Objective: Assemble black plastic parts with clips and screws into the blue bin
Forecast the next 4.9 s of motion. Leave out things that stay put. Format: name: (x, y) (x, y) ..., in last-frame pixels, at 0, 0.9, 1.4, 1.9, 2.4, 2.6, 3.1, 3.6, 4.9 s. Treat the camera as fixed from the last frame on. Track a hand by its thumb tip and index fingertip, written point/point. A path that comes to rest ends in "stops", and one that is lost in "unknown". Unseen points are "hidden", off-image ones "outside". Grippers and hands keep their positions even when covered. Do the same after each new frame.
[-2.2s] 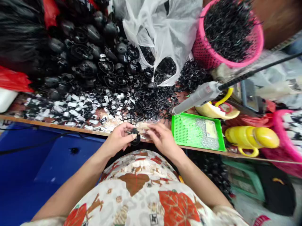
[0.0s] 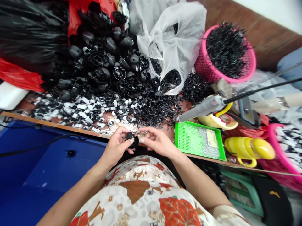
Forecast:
round black plastic housing: (133, 140) (127, 139) (131, 135) (138, 140) (137, 142) (136, 142) (137, 144) (137, 145) (131, 147)
left hand: (136, 139)/(130, 134) (129, 134)/(125, 132) (132, 132)/(131, 127) (140, 137)/(137, 133) (140, 138)/(136, 134) (140, 138)/(136, 135) (140, 142)/(138, 137) (141, 144)/(138, 138) (134, 146)/(132, 141)
right hand: (140, 140)/(137, 132) (131, 110)/(131, 110) (139, 128)/(140, 130) (147, 132)/(149, 135) (139, 128)/(144, 134) (138, 132)/(144, 138) (141, 131)/(148, 138) (139, 135)/(147, 141) (137, 132)/(145, 140)

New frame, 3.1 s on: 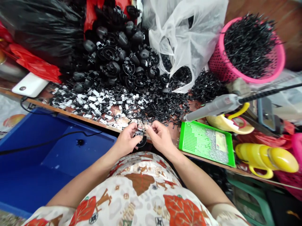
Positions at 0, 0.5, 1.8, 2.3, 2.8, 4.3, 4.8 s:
round black plastic housing: (141, 138) (141, 140) (135, 141) (137, 143) (140, 143) (127, 133) (139, 133)
left hand: (144, 137)/(142, 132) (145, 138)/(143, 133) (138, 140)/(136, 135) (139, 140)/(138, 134) (142, 141)/(140, 136) (124, 124)/(125, 123) (138, 123)/(138, 123)
right hand: (146, 126)/(152, 134) (143, 129)/(151, 136) (142, 127)/(149, 135) (142, 131)/(150, 138) (143, 132)/(148, 140) (138, 113)/(141, 116) (144, 134)/(142, 132)

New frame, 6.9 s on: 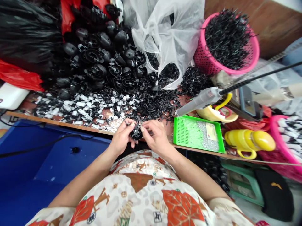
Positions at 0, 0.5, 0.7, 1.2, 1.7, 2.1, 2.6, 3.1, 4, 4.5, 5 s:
round black plastic housing: (136, 132) (124, 128) (129, 131) (129, 131) (136, 133) (132, 133) (134, 132) (135, 131) (135, 131) (132, 130) (136, 131)
small black plastic cover piece: hidden hidden hidden hidden hidden (185, 128) (157, 130) (154, 130) (152, 136) (154, 130) (156, 125)
left hand: (137, 123)/(135, 124) (122, 117)/(123, 120) (126, 119)/(126, 121) (128, 120)/(129, 122) (137, 123)/(136, 125) (134, 123)/(132, 124) (136, 122)/(134, 124) (136, 121)/(134, 123) (136, 122)/(135, 124) (132, 119)/(133, 123) (128, 116)/(137, 123)
right hand: (143, 127)/(143, 130) (147, 121)/(144, 119) (149, 98)/(148, 92) (235, 104)/(234, 101) (181, 95)/(182, 94) (182, 127)/(185, 124) (161, 128)/(163, 123) (159, 127)/(157, 128) (163, 119)/(162, 113) (155, 128)/(158, 127) (152, 130)/(155, 120)

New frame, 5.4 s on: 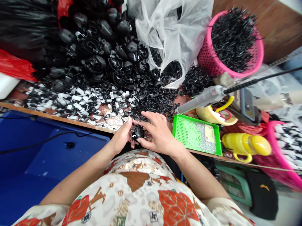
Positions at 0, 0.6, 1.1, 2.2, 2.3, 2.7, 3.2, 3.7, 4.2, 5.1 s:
round black plastic housing: (137, 133) (133, 133) (136, 139) (146, 125) (150, 127) (168, 133) (170, 133) (170, 132) (169, 132) (172, 137)
grey electric screwdriver: (201, 100) (201, 100) (201, 100) (201, 100) (203, 100) (230, 107) (225, 116) (225, 117) (237, 128) (228, 117)
small black plastic cover piece: (140, 131) (134, 131) (136, 137) hidden hidden hidden hidden hidden hidden hidden
left hand: (131, 118)/(141, 124) (137, 137)/(136, 124) (140, 144)/(142, 129) (146, 122)/(147, 121) (150, 123)/(151, 125) (173, 132)/(165, 127) (176, 131)/(167, 126) (176, 130)/(167, 126) (177, 130)/(167, 126) (175, 127)/(170, 130)
right hand: (139, 139)/(136, 123) (145, 131)/(142, 130) (140, 137)/(140, 136) (215, 112)/(222, 102) (194, 108)/(203, 96) (202, 114)/(208, 104) (203, 113)/(205, 111) (204, 114)/(207, 110) (199, 125)/(196, 119) (203, 115)/(205, 113)

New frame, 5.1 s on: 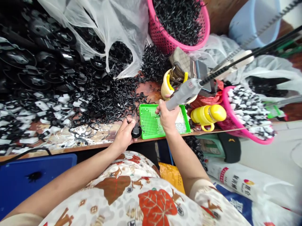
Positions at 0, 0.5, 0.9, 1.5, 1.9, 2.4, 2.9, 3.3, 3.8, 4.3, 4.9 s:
round black plastic housing: (136, 131) (138, 130) (136, 131) (137, 133) (139, 130) (135, 131) (126, 131) (52, 181) hidden hidden outside
grey electric screwdriver: (181, 95) (179, 97) (188, 103) (177, 96) (184, 96) (191, 101) (161, 107) (155, 98) (146, 95) (148, 83) (143, 81)
left hand: (137, 120)/(134, 124) (139, 120)/(135, 124) (138, 119)/(135, 123) (139, 123)/(136, 125) (140, 121)/(135, 124) (144, 130)/(136, 125) (143, 131)/(140, 124) (65, 180)/(70, 172) (77, 163)/(83, 157) (104, 133)/(104, 130) (84, 133)/(86, 133)
right hand: (160, 99)/(164, 96) (159, 100)/(162, 96) (160, 105)/(160, 98) (152, 105)/(152, 101) (163, 99)/(166, 98) (163, 103)/(163, 100) (136, 112)/(139, 106) (137, 104)/(142, 96) (129, 100)/(138, 92) (135, 104)/(144, 93) (116, 132)/(119, 131)

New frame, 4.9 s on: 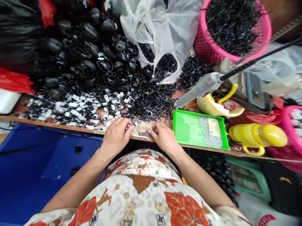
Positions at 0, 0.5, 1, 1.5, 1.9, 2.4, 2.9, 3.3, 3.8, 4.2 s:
small white and black clip: hidden (106, 119) (140, 118) (144, 122) (143, 124) (140, 122) (142, 124) (142, 126) (141, 132) (142, 130)
left hand: (130, 125)/(130, 125) (106, 120)/(106, 117) (140, 114)/(137, 113) (144, 122)/(143, 116) (147, 128)/(147, 119) (141, 127)/(143, 117) (140, 129)/(145, 121) (141, 130)/(145, 123) (143, 136)/(149, 129) (142, 134)/(148, 128)
right hand: (150, 130)/(153, 130) (149, 131)/(150, 132) (142, 125)/(142, 122) (147, 122)/(149, 121) (147, 125)/(148, 125) (145, 124)/(144, 124) (147, 125)/(147, 128) (147, 125)/(147, 128) (143, 136)/(143, 131) (143, 131)/(144, 132)

